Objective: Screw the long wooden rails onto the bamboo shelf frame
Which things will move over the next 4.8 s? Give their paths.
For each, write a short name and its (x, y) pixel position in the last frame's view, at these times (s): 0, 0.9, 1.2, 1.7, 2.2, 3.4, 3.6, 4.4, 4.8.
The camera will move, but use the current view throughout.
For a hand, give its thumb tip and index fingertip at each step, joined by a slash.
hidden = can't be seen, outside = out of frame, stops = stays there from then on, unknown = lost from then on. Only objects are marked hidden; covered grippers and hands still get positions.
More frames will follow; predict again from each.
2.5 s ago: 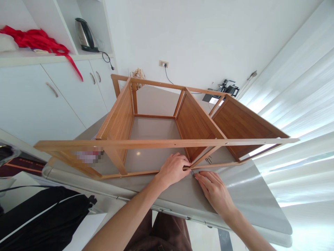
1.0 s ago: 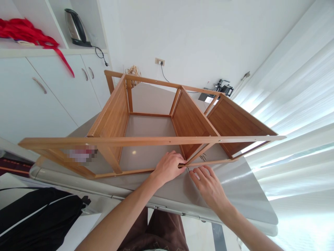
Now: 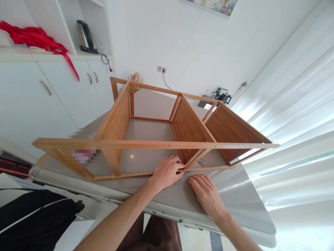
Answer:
left hand: (183, 172)/(184, 170) (183, 172)/(183, 163) stops

